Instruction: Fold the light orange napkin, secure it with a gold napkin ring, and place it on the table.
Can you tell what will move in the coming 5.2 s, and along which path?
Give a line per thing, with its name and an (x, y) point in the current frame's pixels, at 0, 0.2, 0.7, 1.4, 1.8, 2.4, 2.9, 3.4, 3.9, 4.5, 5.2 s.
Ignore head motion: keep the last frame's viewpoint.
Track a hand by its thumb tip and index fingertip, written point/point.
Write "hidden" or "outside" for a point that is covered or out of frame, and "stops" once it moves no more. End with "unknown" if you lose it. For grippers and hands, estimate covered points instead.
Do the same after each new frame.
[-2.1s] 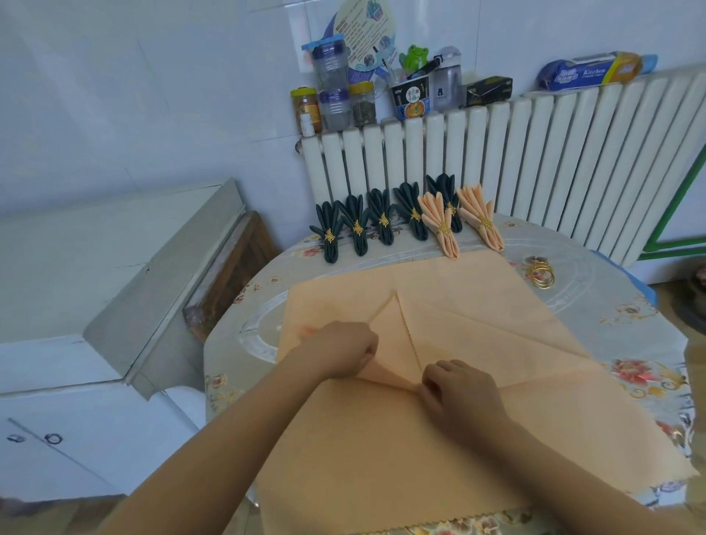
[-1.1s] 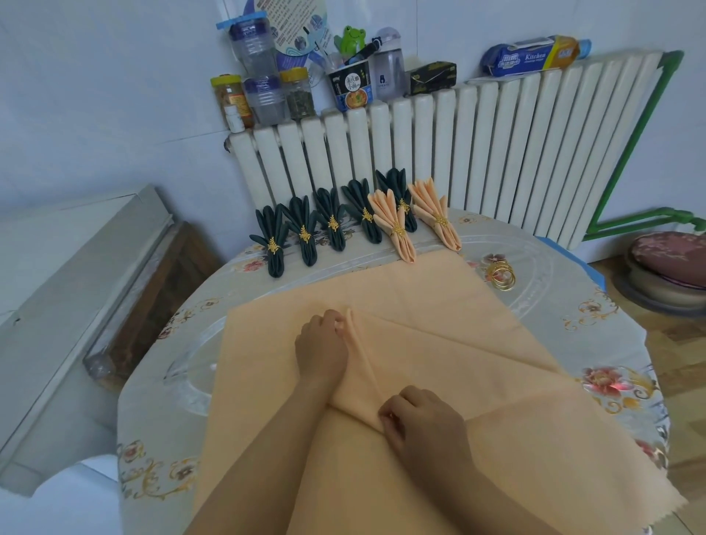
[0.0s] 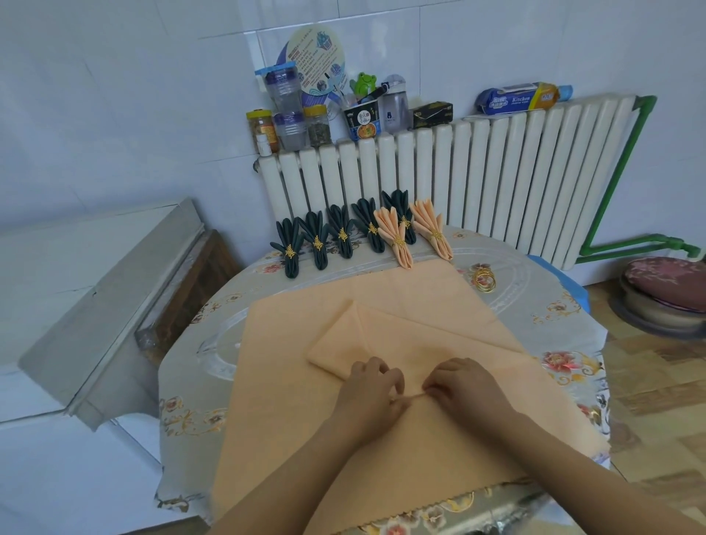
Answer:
light orange cloth napkin: (403, 351) (403, 352) (386, 361) (367, 358) (366, 361) (362, 377) (369, 392) (362, 388) (364, 387) (377, 394) (377, 395)
left hand: (407, 392)/(399, 382) (404, 384)/(399, 380) (398, 401)/(385, 405) (388, 391)/(385, 364) (382, 382)/(384, 367) (380, 400)/(382, 383) (401, 436)/(390, 394) (347, 390)/(329, 406) (347, 389)/(324, 398) (397, 378)/(407, 367) (388, 396)/(399, 384)
right hand: (430, 399)/(428, 399) (443, 397)/(442, 396) (431, 324)/(423, 322) (378, 315)/(374, 303) (382, 332)/(380, 324) (411, 420)/(414, 422) (417, 424)/(425, 427) (410, 402)/(413, 401) (415, 413)/(412, 413) (408, 394)/(401, 394) (419, 405)/(420, 409)

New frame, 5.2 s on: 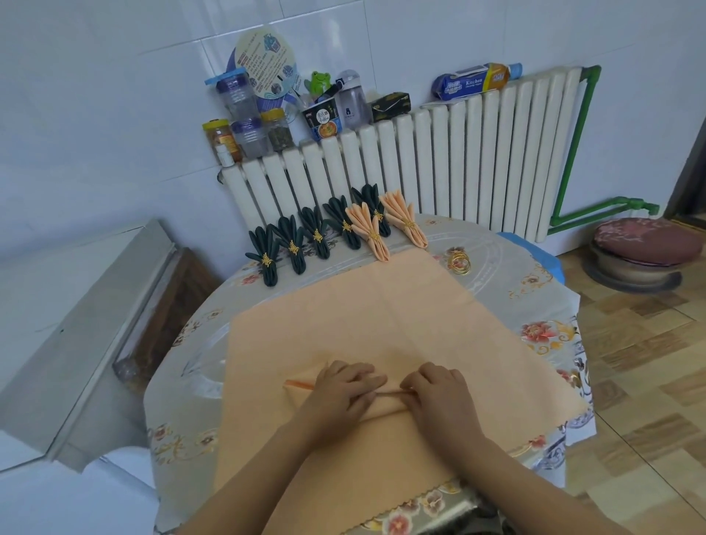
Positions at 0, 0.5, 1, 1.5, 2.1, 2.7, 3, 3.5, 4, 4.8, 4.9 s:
light orange cloth napkin: (364, 392) (362, 400) (366, 401) (367, 400) (359, 412) (349, 411) (356, 410) (353, 397) (359, 380) (388, 292) (389, 287)
left hand: (375, 391)/(386, 377) (365, 395)/(363, 387) (364, 401)/(368, 368) (362, 398)/(354, 389) (329, 420)/(321, 414) (331, 424)/(329, 373) (344, 416)/(352, 391) (344, 387)/(350, 372) (354, 383)/(354, 368) (387, 281)/(384, 284) (389, 279)/(385, 282)
right hand: (405, 394)/(408, 399) (399, 404)/(405, 406) (389, 398)/(396, 367) (387, 395)/(396, 383) (387, 411)/(389, 397) (381, 396)/(374, 393) (386, 428)/(381, 412) (381, 403)/(392, 410) (379, 385)/(382, 379) (454, 273)/(474, 261) (451, 268)/(475, 259)

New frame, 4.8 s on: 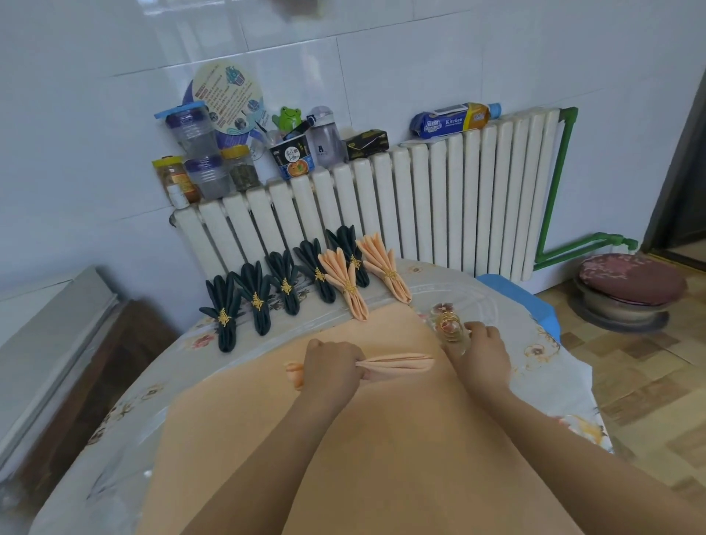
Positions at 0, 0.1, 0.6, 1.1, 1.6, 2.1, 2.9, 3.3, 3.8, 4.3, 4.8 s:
light orange cloth napkin: (366, 368) (368, 360) (356, 359) (357, 417) (350, 476) outside (344, 487) (312, 363) (311, 302) stops
gold leaf napkin ring: (449, 327) (448, 325) (449, 330) (413, 418) (378, 479) outside (341, 491) (310, 367) (311, 306) stops
left hand: (365, 356)/(362, 357) (368, 350)/(363, 352) (362, 354)/(359, 353) (362, 418)/(360, 411) (367, 480)/(366, 459) (320, 502)/(344, 462) (322, 458)/(328, 469) (291, 358)/(297, 361) (297, 302)/(300, 303) (296, 298)/(298, 300) (305, 378)/(307, 376)
right hand: (444, 342)/(466, 326) (440, 334)/(466, 321) (436, 337)/(452, 321) (408, 448)/(406, 404) (377, 522)/(381, 469) (343, 524)/(366, 513) (340, 461)/(345, 468) (319, 347)/(320, 351) (319, 288)/(317, 291) (323, 291)/(321, 293) (333, 366)/(325, 359)

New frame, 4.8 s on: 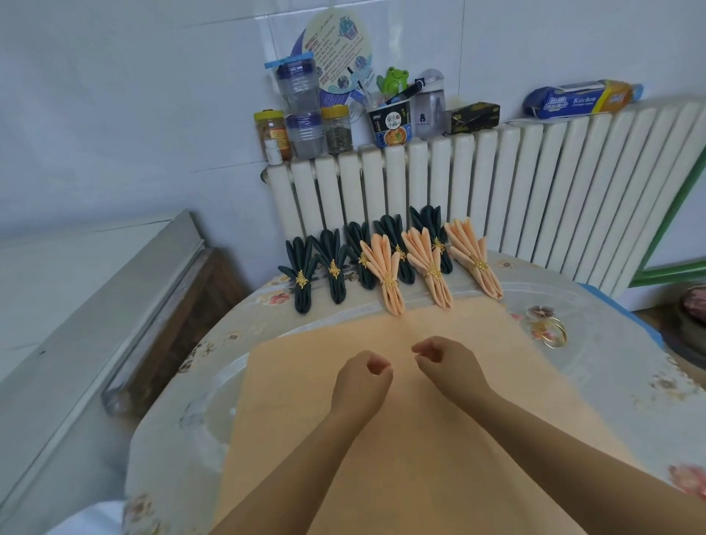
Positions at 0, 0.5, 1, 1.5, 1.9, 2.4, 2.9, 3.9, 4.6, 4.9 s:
light orange cloth napkin: (403, 419) (403, 419) (402, 402) (403, 400) (402, 394) (394, 415) (389, 423) (398, 420) (380, 392) (380, 397)
left hand: (387, 367)/(390, 365) outside outside outside outside (330, 486)/(299, 521) (312, 416)/(313, 418) (332, 381)/(337, 358) (436, 459)/(404, 414) (434, 467)/(409, 417)
right hand: (419, 359)/(409, 349) outside outside outside outside (496, 471)/(511, 464) (448, 383)/(450, 383) (433, 346)/(428, 331) (576, 428)/(578, 408) (601, 436)/(592, 407)

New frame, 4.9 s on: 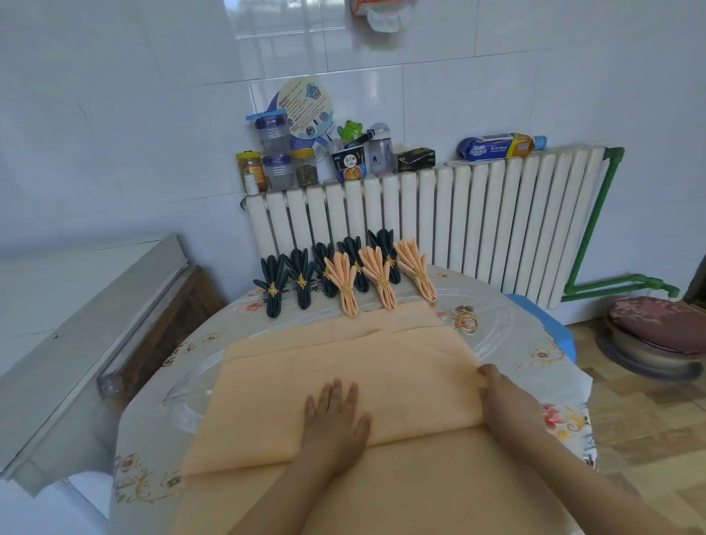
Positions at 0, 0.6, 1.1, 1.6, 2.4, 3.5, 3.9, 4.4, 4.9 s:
light orange cloth napkin: (347, 397) (356, 394) (348, 392) (348, 391) (353, 396) (365, 388) (368, 393) stops
left hand: (366, 410)/(352, 379) (399, 395)/(381, 366) (395, 397)/(380, 366) (396, 395)/(381, 364) (276, 399)/(280, 389) (331, 405)/(327, 400) (299, 422)/(297, 390) (305, 418)/(305, 386) (341, 368)/(337, 346)
right hand: (482, 381)/(480, 364) (459, 349)/(469, 338) (468, 343)/(453, 323) (457, 348)/(453, 338) (364, 411)/(354, 394) (329, 390)/(331, 410) (335, 420)/(332, 416) (339, 442)/(339, 440) (345, 439)/(342, 437)

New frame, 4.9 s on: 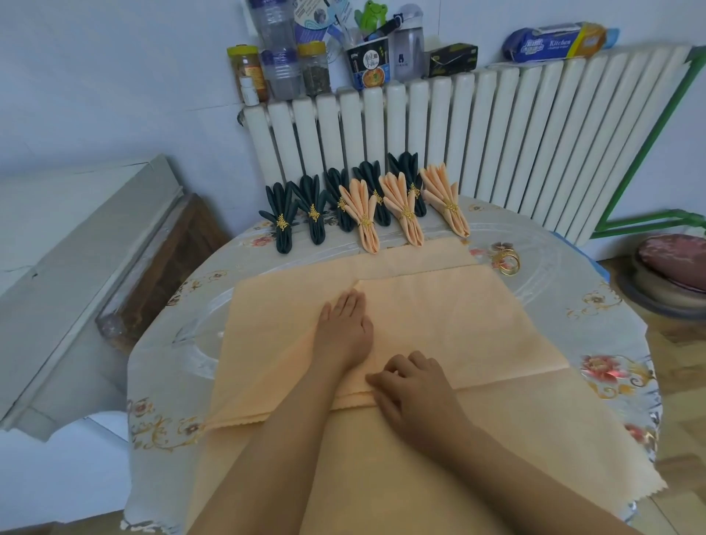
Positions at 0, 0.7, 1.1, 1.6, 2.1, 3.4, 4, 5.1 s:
light orange cloth napkin: (403, 340) (395, 342) (393, 340) (378, 350) (377, 352) (396, 349) (407, 341) (407, 339)
left hand: (364, 312)/(359, 288) (366, 312)/(360, 287) (363, 312)/(359, 288) (389, 316)/(369, 284) (389, 322)/(381, 294) (338, 311)/(347, 312) (344, 291)/(344, 281) (387, 367)/(392, 358)
right hand: (375, 390)/(371, 386) (441, 270)/(447, 262) (461, 277)/(452, 279) (395, 375)/(395, 380) (384, 388)/(381, 373) (363, 397)/(376, 402) (366, 388)/(385, 386) (413, 385)/(406, 379)

